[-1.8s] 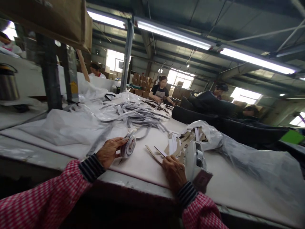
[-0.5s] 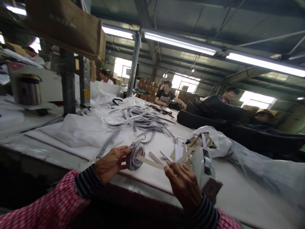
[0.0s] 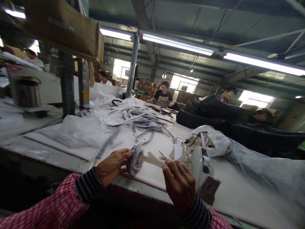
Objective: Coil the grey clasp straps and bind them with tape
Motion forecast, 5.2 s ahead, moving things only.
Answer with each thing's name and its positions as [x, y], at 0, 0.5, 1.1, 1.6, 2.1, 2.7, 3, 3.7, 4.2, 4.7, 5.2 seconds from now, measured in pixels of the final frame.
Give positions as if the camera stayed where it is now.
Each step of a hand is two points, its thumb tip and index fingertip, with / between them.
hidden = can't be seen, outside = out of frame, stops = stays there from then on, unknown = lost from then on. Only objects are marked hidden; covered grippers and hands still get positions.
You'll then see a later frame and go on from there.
grey clasp strap in plastic sleeve: [135, 159] [136, 159] [140, 156] [139, 163] [139, 165] [139, 164] [136, 160] [137, 159] [141, 164] [141, 165] [142, 163]
beige and white paper strip: [152, 162] [150, 162] [151, 190] [140, 199] [141, 177] [144, 158] [138, 166] [143, 150] [141, 162] stops
left hand: [137, 151]/[136, 155] [139, 150]/[137, 155] [142, 150]/[141, 154] [140, 170]/[138, 173] [138, 164]/[144, 162] [138, 166]/[139, 160] [133, 171]/[137, 162] [140, 168]/[142, 166] [142, 166]/[136, 167] [143, 164]/[138, 166] [140, 166]/[138, 165]
right hand: [166, 168]/[163, 172] [161, 166]/[157, 173] [157, 172]/[156, 158] [139, 177]/[136, 180] [139, 173]/[137, 175] [136, 170]/[137, 169] unknown

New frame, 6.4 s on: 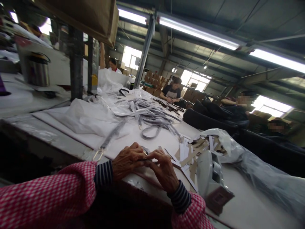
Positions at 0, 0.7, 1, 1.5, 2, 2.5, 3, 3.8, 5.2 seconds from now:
grey clasp strap in plastic sleeve: [145, 155] [144, 155] [144, 155] [144, 155] [144, 157] [144, 152] [150, 136] [148, 134] [147, 135]
beige and white paper strip: [145, 160] [142, 163] [142, 163] [142, 163] [142, 162] [143, 158] [151, 142] [147, 138] [147, 139]
left hand: [148, 162]/[147, 164] [145, 166]/[142, 166] [145, 166]/[143, 165] [144, 165]/[142, 166] [142, 167]/[141, 162] [143, 158]/[144, 158] [150, 143]/[150, 143] [150, 138]/[148, 140] [147, 140]/[145, 142]
right hand: [146, 162]/[145, 161] [143, 165]/[144, 168] [143, 177]/[142, 167] [143, 181]/[143, 165] [143, 180]/[141, 166] [169, 181]/[167, 165] [229, 183]/[226, 190] [223, 200]/[231, 215] [149, 137]/[150, 146]

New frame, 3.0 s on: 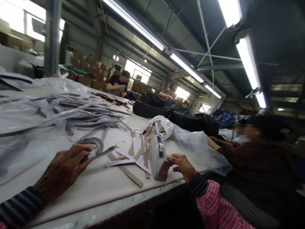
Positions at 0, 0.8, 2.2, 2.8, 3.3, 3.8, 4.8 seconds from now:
grey clasp strap in plastic sleeve: [89, 148] [84, 148] [82, 149] [82, 151] [75, 155] [78, 161] hidden
beige and white paper strip: [92, 155] [83, 153] [83, 154] [80, 151] [80, 151] hidden hidden
left hand: [89, 157]/[91, 156] [86, 153]/[86, 154] [84, 156]/[81, 159] [81, 153]/[79, 159] [81, 151]/[79, 157] [83, 164]/[79, 167] unknown
right hand: [168, 156]/[167, 162] [166, 171]/[171, 177] [85, 150]/[91, 161] [83, 148]/[86, 161] [92, 153]/[89, 147] [91, 163]/[85, 163] [73, 169]/[72, 170]

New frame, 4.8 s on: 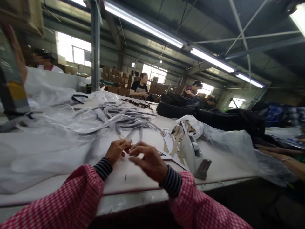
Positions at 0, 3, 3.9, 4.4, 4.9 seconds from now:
grey clasp strap in plastic sleeve: hidden [131, 167] [174, 202] outside outside

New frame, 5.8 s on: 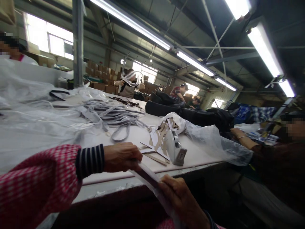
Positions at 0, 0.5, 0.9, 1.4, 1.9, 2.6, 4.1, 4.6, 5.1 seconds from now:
grey clasp strap in plastic sleeve: [155, 184] [157, 169] [160, 158] [158, 157] [152, 167] [143, 181] [164, 181] [173, 164] [163, 133]
left hand: [140, 171]/[133, 171] [153, 162]/[140, 168] [146, 147]/[143, 147] [146, 160]/[142, 160] [142, 148]/[141, 144] [139, 183]/[130, 205] unknown
right hand: [159, 183]/[159, 194] [157, 163]/[160, 177] [167, 158]/[168, 170] [165, 157]/[165, 169] [159, 164]/[162, 177] [155, 177]/[151, 173] [169, 175]/[166, 176] [183, 167]/[174, 173] [167, 148]/[161, 152]

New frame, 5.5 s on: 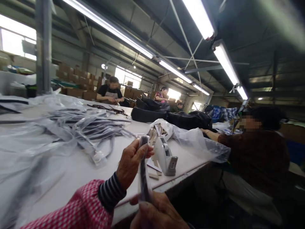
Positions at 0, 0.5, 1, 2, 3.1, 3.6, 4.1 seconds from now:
grey clasp strap in plastic sleeve: [143, 159] [158, 165] [155, 155] [118, 155] [103, 187] [98, 175] [99, 168]
left hand: [149, 143]/[150, 148] [158, 169]/[152, 179] [157, 147]/[162, 155] [115, 135]/[123, 147] [103, 198]/[90, 209] [94, 154]/[92, 182] [90, 143]/[95, 169]
right hand: [141, 206]/[132, 207] [166, 158]/[168, 163] [148, 176]/[142, 172] [124, 173]/[122, 161] [121, 180]/[123, 181] [120, 166]/[113, 176] [103, 185]/[112, 167]

